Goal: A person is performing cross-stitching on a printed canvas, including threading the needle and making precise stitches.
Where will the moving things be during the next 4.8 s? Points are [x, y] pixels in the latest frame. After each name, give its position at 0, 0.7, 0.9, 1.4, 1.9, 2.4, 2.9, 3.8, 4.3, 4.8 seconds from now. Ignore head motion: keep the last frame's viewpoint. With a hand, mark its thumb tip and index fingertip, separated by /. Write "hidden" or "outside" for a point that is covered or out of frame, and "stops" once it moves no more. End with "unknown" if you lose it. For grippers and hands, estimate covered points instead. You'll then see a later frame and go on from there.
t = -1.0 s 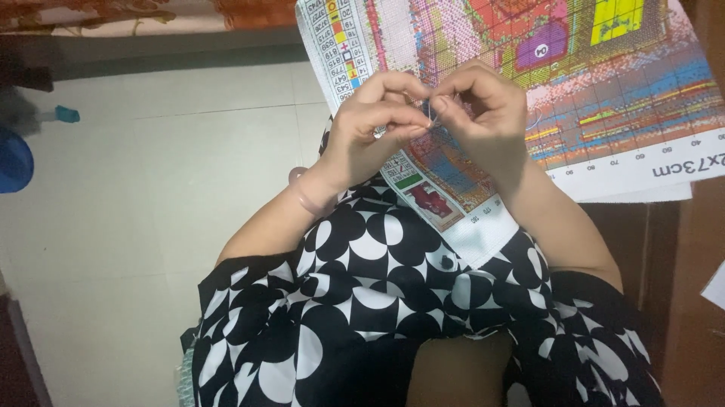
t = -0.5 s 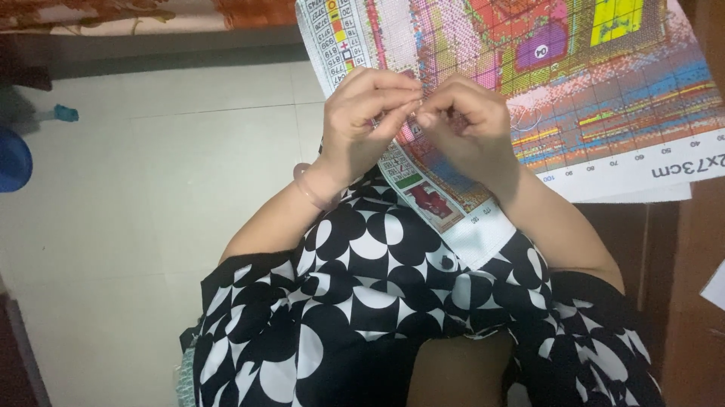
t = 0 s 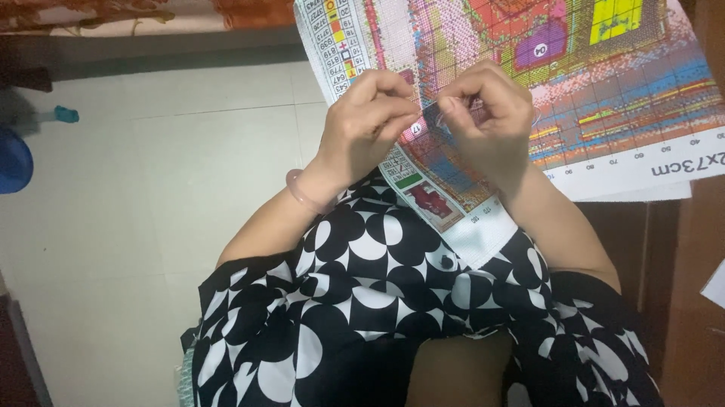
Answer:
needle with pale thread: [429, 106] [423, 117] [408, 113] [413, 109] [421, 104] [425, 108] [430, 105] hidden hidden hidden
left hand: [415, 113]/[418, 113] [418, 127]/[421, 122] [400, 107]/[406, 101] [399, 97]/[403, 105] [419, 106]/[401, 121] [425, 114]/[398, 134] [422, 118]/[410, 116] [316, 96]/[319, 89] [335, 88]/[253, 25] [355, 38]/outside
right hand: [439, 97]/[444, 103] [416, 116]/[421, 118] [409, 120]/[416, 125] [416, 109]/[422, 115] [430, 98]/[432, 95] [430, 99]/[435, 102] [441, 93]/[443, 95] unknown

